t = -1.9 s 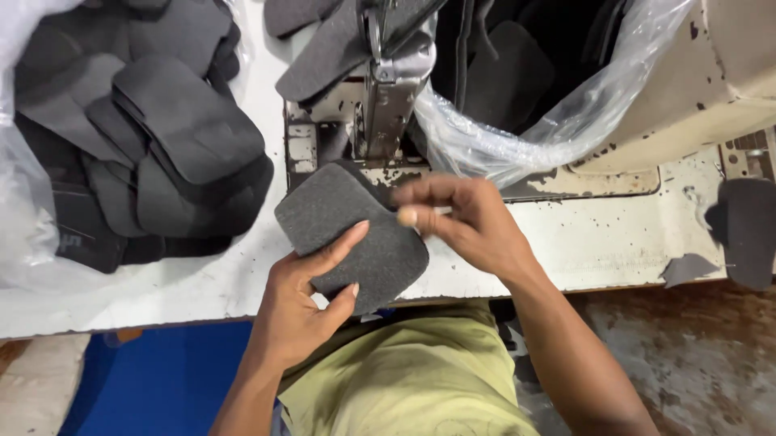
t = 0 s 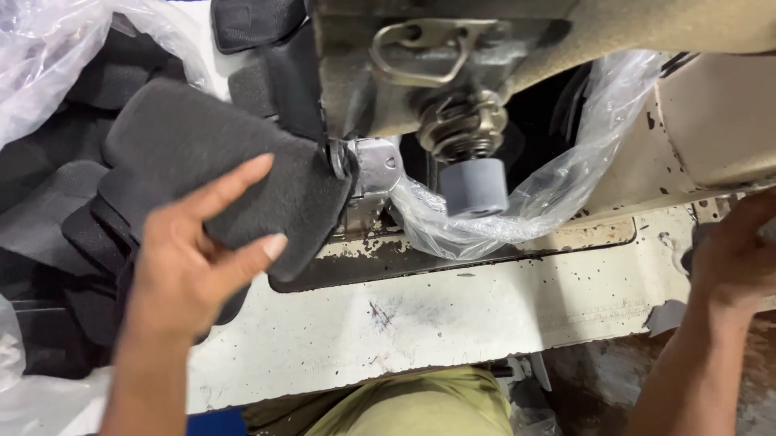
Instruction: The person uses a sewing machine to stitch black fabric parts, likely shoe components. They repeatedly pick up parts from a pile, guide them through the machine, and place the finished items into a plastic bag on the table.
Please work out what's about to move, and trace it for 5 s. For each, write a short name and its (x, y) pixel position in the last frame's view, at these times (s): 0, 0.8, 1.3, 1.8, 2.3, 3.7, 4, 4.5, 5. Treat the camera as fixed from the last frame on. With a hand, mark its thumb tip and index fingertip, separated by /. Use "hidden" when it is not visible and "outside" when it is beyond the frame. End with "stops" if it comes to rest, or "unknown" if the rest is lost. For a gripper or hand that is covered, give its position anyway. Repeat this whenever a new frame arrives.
grey foam-backed shoe tongue: (230, 176) (247, 187) (294, 206) (284, 176) (287, 108) (282, 174) stops
grey foam piece: (486, 145) (486, 145) (486, 145) (486, 145) (486, 145) (439, 296) (427, 305) (450, 342) (357, 293)
black shoe tongue with logo: (131, 203) (131, 203) (131, 203) (131, 203) hidden (339, 289) (333, 291) (360, 295) (400, 299)
left hand: (286, 251)/(273, 171) (193, 228)/(122, 187) (314, 260)/(263, 209) (311, 221)/(252, 179) (228, 33)/(261, 43) (342, 321)/(325, 307) (317, 306)/(293, 289) (353, 330)/(353, 301) (337, 326)/(348, 302)
right hand: (769, 211)/(748, 198) (759, 213)/(726, 207) outside/(756, 205) unknown

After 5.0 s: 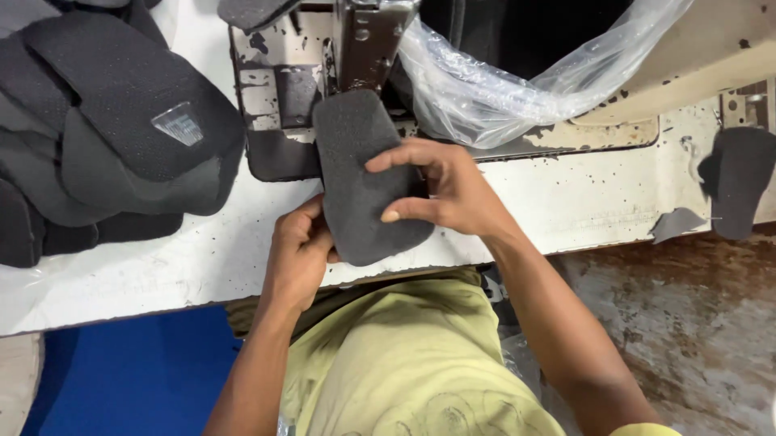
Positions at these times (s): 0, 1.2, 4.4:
grey foam piece: (366, 179) (370, 222) outside
left hand: (340, 219)/(353, 194) (364, 272)/(387, 208) (182, 23)/outside
right hand: (391, 219)/(378, 173) (382, 185)/(393, 147) unknown

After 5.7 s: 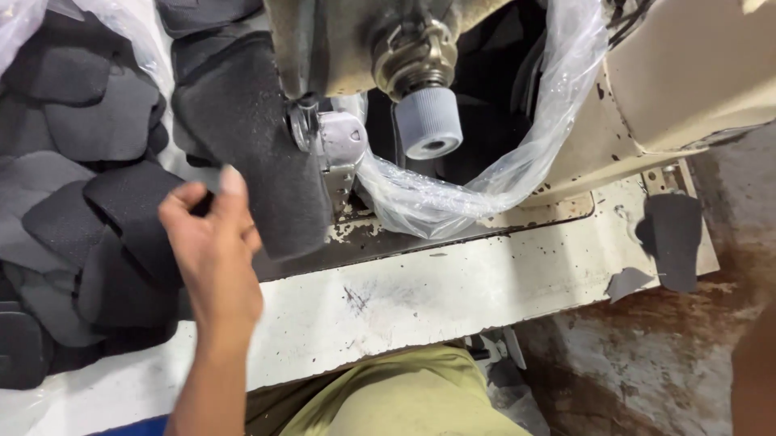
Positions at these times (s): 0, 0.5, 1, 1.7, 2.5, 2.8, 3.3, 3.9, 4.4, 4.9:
grey foam piece: (255, 151) (267, 174) (256, 161) stops
black shoe tongue with logo: (139, 224) (139, 224) (139, 224) (139, 224) (311, 303) (332, 360) (313, 336) (282, 297) hidden hidden
grey foam piece: hidden hidden hidden (393, 267) (413, 279) (321, 303) (307, 305) (322, 361) (263, 240) (276, 221)
left hand: (239, 179)/(211, 175) (277, 114)/(283, 106) (344, 289)/(347, 273) (384, 313)/(357, 267) (295, 343)/(281, 313) (279, 321)/(306, 312) (307, 355)/(273, 296) (326, 401)/(338, 344) (319, 285)/(259, 205) (304, 277)/(264, 181)

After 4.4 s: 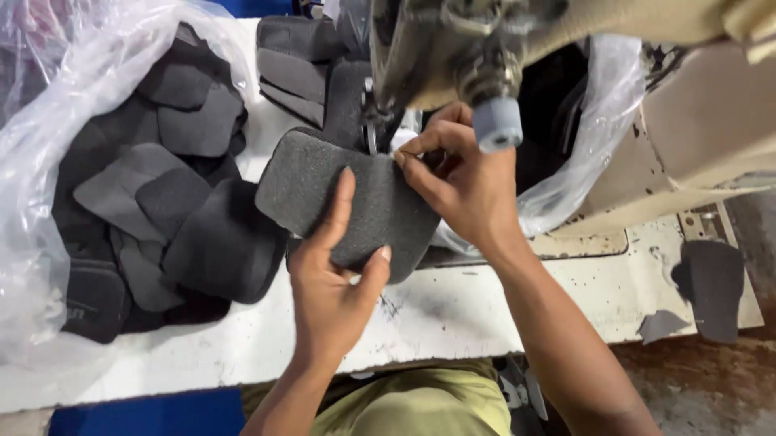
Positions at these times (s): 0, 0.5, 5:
grey foam piece: (346, 206) (354, 196) (332, 147)
left hand: (384, 251)/(350, 175) (373, 242)/(351, 161) (308, 104)/(329, 104)
right hand: (400, 168)/(414, 145) (411, 143)/(405, 140) (762, 224)/(744, 197)

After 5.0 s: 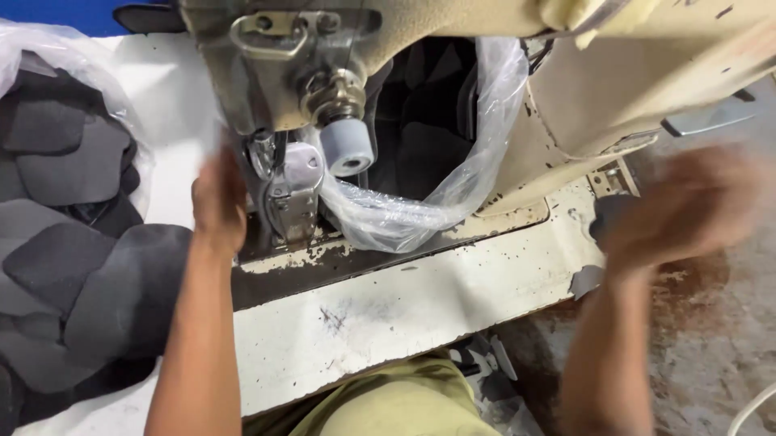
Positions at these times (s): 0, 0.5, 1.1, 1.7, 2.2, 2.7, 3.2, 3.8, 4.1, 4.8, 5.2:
black mesh shoe tongue: (133, 291) (133, 291) (133, 291) (133, 291) (133, 291) (133, 291) (133, 291) (172, 311) (277, 320) (301, 290) (281, 292)
grey foam piece: hidden hidden hidden hidden hidden (429, 170) (349, 271) (326, 342) (343, 344) (348, 295) (324, 302)
clear plastic bag of foam pieces: (424, 139) (429, 146) (446, 160) (451, 163) (424, 151) (435, 151) (425, 162) stops
left hand: (209, 146)/(233, 141) (403, 235)/(384, 200) (494, 143)/(450, 59) (394, 187)/(363, 164) (405, 191)/(377, 157) (394, 220)/(370, 188) (332, 304)/(305, 272) (167, 336)/(117, 337) (306, 371)/(299, 368) (316, 339)/(316, 315) (306, 329)/(313, 317)
right hand: (617, 182)/(599, 162) (483, 72)/(497, 43) (516, 135)/(507, 126) (526, 137)/(524, 116) (388, 115)/(374, 72) (449, 154)/(451, 123) (428, 326)/(396, 229) (347, 354)/(322, 344) (319, 333)/(324, 330) (356, 335)/(346, 297) (331, 338)/(312, 304)

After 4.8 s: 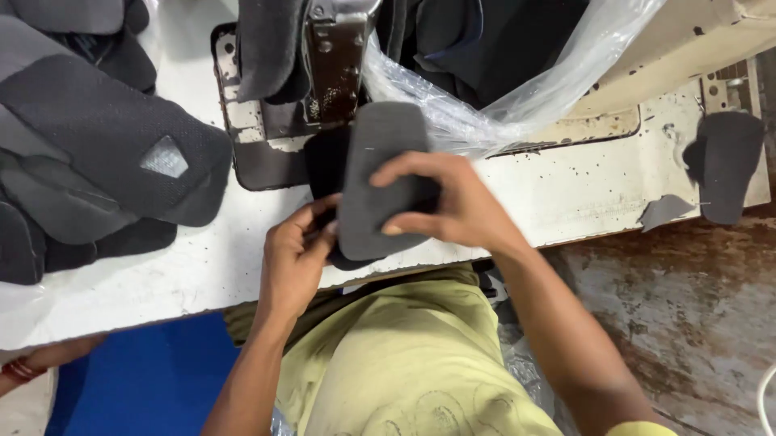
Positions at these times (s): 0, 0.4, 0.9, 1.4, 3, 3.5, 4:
black mesh shoe tongue: (327, 170) (306, 168) (333, 185) hidden hidden hidden hidden
grey foam piece: (386, 182) (354, 188) (377, 217) (331, 205) outside outside outside
left hand: (340, 227)/(342, 201) (330, 215)/(338, 203) (365, 269)/(277, 199) (357, 265)/(343, 189) (175, 43)/outside (235, 88)/outside (271, 34)/outside
right hand: (389, 230)/(384, 183) (358, 228)/(340, 187) (384, 183)/(394, 153) (390, 188)/(383, 162) unknown

